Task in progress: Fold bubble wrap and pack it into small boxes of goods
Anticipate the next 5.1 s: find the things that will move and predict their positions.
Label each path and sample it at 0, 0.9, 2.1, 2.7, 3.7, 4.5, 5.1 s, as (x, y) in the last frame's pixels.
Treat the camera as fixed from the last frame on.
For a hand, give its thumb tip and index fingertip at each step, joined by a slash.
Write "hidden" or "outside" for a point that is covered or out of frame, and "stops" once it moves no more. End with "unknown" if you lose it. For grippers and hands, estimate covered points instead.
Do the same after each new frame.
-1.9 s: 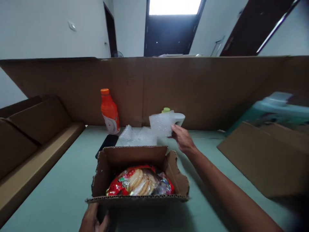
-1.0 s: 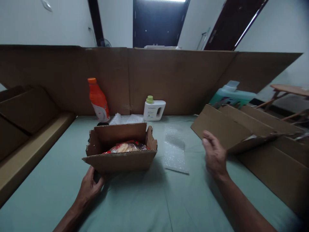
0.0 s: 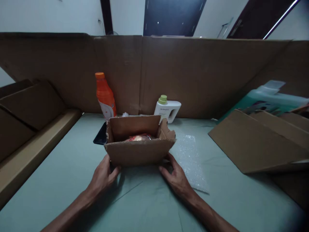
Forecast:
cardboard box with red snack bag: (139, 143) (142, 132) (142, 132) (140, 129) (139, 132) stops
bubble wrap strip: (191, 161) (181, 168) (145, 192) (143, 191) (133, 222) (136, 220) (138, 228)
left hand: (117, 166)/(116, 160) (125, 199)/(124, 178) (84, 204)/(98, 199) (122, 142)/(120, 128) outside outside outside
right hand: (161, 166)/(162, 150) (173, 196)/(167, 183) (198, 188)/(198, 180) (159, 142)/(158, 134) (150, 157)/(147, 153) (149, 197)/(143, 185) outside

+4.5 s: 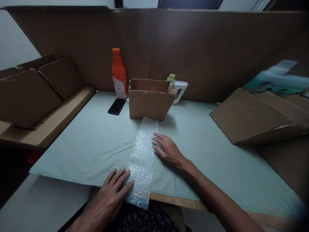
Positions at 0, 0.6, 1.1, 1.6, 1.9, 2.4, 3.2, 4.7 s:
cardboard box with red snack bag: (151, 101) (151, 101) (151, 101) (151, 101) (151, 101) (151, 101) (151, 101) (155, 133)
bubble wrap strip: (143, 161) (146, 160) (145, 156) (144, 153) (143, 154) (147, 163) (148, 166) (160, 109)
left hand: (117, 194)/(134, 184) (135, 172)/(139, 165) (137, 172)/(139, 158) (136, 166)/(138, 157) (136, 170)/(141, 160) (136, 170)/(141, 155) (147, 167)/(140, 151) (124, 140)/(132, 131)
right hand: (155, 148)/(150, 141) (158, 178)/(159, 158) (155, 183)/(148, 180) (154, 177)/(149, 169) (154, 171)/(150, 163) (153, 172)/(148, 167) (157, 172)/(154, 161) (175, 105)/(176, 101)

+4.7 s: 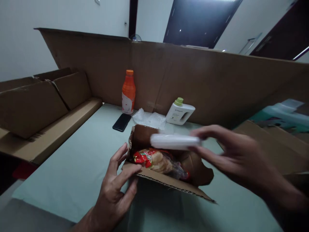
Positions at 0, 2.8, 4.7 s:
cardboard box with red snack bag: (167, 166) (272, 198) (272, 198)
cardboard box with white and purple packs: (31, 108) hidden (98, 168)
left hand: (132, 173)/(143, 166) (157, 199)/(162, 190) (59, 187)/(65, 184)
right hand: (193, 142)/(194, 137) outside (140, 193)/(140, 159)

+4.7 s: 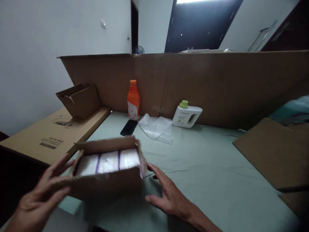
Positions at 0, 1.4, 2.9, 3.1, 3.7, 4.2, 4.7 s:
cardboard box with white and purple packs: (107, 171) (159, 152) (160, 136) stops
bubble wrap strip: hidden hidden (231, 161) (231, 161) (231, 163) (208, 206) (165, 187)
left hand: (75, 187)/(80, 185) (136, 161)/(133, 160) (142, 150)/(139, 143) (144, 147)/(140, 139) (140, 189)/(142, 176) (191, 231)/(185, 194) (136, 170)/(137, 165)
right hand: (148, 198)/(146, 163) (180, 124)/(177, 124) (174, 155)/(174, 144) (178, 153)/(178, 143) (240, 164)/(230, 163) (258, 196)/(241, 187) (208, 197)/(208, 192)

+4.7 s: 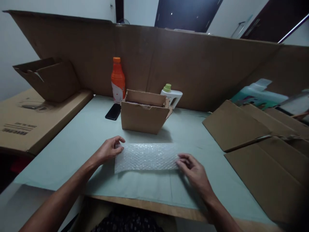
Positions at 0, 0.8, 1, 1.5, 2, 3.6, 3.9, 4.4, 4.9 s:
cardboard box with white and purple packs: (145, 113) (145, 113) (145, 113) (145, 113) (145, 113) (145, 113) (145, 113) (135, 132) (165, 132)
bubble wrap strip: (147, 157) (143, 155) (140, 156) (143, 159) (159, 87) (151, 104) (147, 104) stops
left hand: (122, 147)/(123, 143) (127, 160)/(133, 153) (115, 151)/(114, 143) (119, 158)/(119, 142) (129, 97)/(132, 88) (146, 94)/(140, 102) (122, 112)/(115, 99) (111, 138)/(106, 125) (142, 132)/(141, 119)
right hand: (179, 159)/(180, 156) (173, 162)/(170, 156) (163, 155)/(163, 149) (165, 159)/(166, 144) (178, 102)/(176, 95) (164, 92)/(166, 103) (171, 122)/(172, 116) (153, 141)/(154, 136) (179, 152)/(185, 146)

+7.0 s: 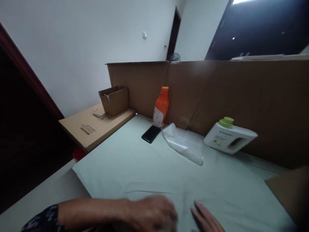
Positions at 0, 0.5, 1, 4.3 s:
cardboard box with red and white pouch: (115, 101) (115, 98) (107, 119) (147, 169)

